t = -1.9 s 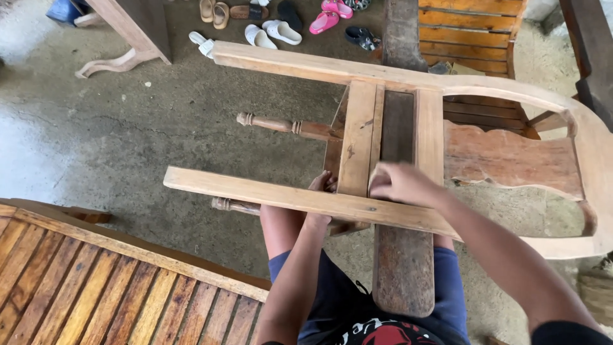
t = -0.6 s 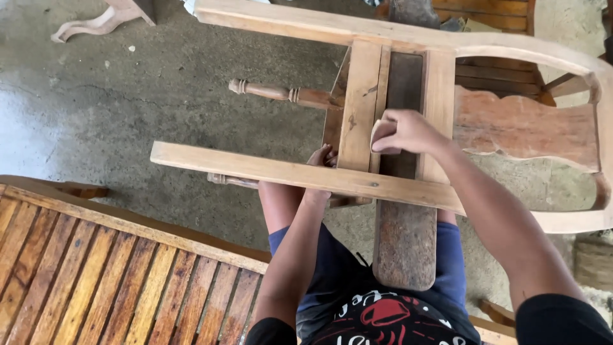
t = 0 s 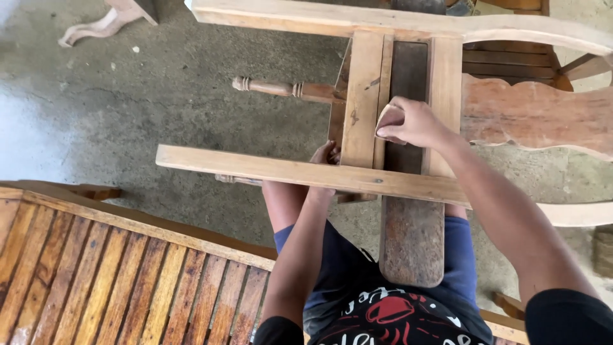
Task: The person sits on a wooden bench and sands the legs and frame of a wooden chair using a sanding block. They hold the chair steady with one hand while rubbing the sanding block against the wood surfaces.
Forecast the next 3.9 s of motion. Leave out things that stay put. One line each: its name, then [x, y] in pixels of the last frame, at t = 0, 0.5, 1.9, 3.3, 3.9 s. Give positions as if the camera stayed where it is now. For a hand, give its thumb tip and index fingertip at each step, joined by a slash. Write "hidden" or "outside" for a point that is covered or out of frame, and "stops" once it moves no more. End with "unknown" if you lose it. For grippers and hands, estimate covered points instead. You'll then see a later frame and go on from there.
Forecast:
folded reddish-brown sandpaper: [389, 122] [383, 151] [385, 162] [380, 133] [370, 123]
left hand: [333, 137]/[337, 147] [330, 140]/[337, 145] [337, 105]/[368, 108] [335, 107]/[360, 105] [334, 107]/[358, 105]
right hand: [380, 135]/[390, 117] [374, 166]/[383, 160] [382, 170]/[384, 164] [369, 136]/[386, 130] [356, 129]/[379, 121]

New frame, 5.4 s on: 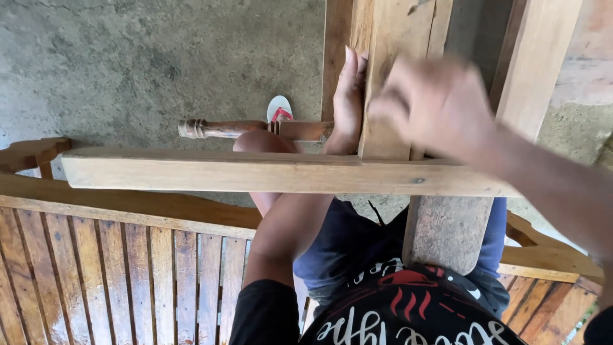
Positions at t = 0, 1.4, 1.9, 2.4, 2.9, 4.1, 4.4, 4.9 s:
folded reddish-brown sandpaper: [388, 99] [408, 74] [386, 109] [393, 139] [425, 58] [387, 141] [388, 147] [391, 84]
left hand: [350, 47]/[392, 45] [347, 49]/[389, 59] [347, 50]/[390, 53] [353, 44]/[386, 41] [348, 46]/[388, 40] [372, 38]/[383, 30] [351, 43]/[379, 49] [346, 48]/[385, 39]
right hand: [368, 93]/[396, 91] [388, 76]/[415, 75] [364, 122]/[396, 107] [373, 155]/[393, 133] [402, 66]/[440, 44] [380, 145]/[390, 131] [378, 151]/[399, 147] [374, 82]/[403, 78]

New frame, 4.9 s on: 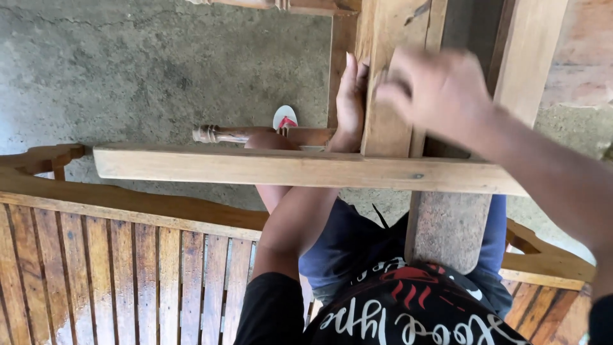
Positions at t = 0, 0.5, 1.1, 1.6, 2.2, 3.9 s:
folded reddish-brown sandpaper: [392, 86] [388, 85] [425, 73] [418, 142] [431, 140] [413, 83]
left hand: [350, 54]/[386, 46] [351, 51]/[388, 40] [349, 53]/[393, 54] [351, 53]/[388, 65] [347, 53]/[389, 53] [348, 55]/[388, 49]
right hand: [376, 84]/[403, 81] [374, 94]/[399, 83] [410, 82]/[424, 79] [405, 152]/[426, 138] [418, 151]/[437, 138] [448, 88]/[414, 83]

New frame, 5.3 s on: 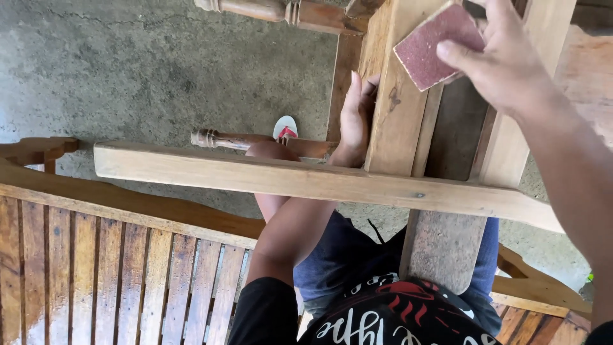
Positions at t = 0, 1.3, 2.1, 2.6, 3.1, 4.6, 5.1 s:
folded reddish-brown sandpaper: [438, 45] [428, 77] [397, 128] [406, 91] [393, 122] [395, 119] [425, 99]
right hand: [437, 57]/outside [411, 102]/[438, 64] [388, 143]/[408, 136] [379, 115]/[400, 115] [377, 143]/[413, 133] [383, 123]/[420, 120] [403, 129]/[438, 125]

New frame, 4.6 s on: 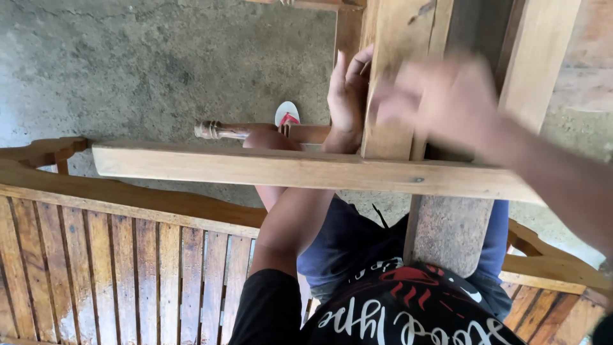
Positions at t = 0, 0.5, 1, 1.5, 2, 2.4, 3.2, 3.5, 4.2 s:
folded reddish-brown sandpaper: [392, 99] [423, 75] [434, 61] [409, 132] [417, 96] [432, 119] [445, 75] [435, 121] [433, 122]
left hand: [340, 53]/[380, 46] [342, 53]/[381, 50] [347, 48]/[383, 54] [342, 46]/[378, 49] [345, 50]/[382, 52] [348, 49]/[384, 53] [346, 50]/[382, 52] [346, 54]/[378, 56] [358, 51]/[367, 47]
right hand: [379, 104]/[418, 98] [401, 109]/[438, 102] [406, 99]/[444, 90] [403, 131]/[428, 125] [407, 101]/[429, 102] [410, 139]/[424, 120] [425, 106]/[439, 104] [416, 144]/[428, 137] [421, 129]/[428, 122]

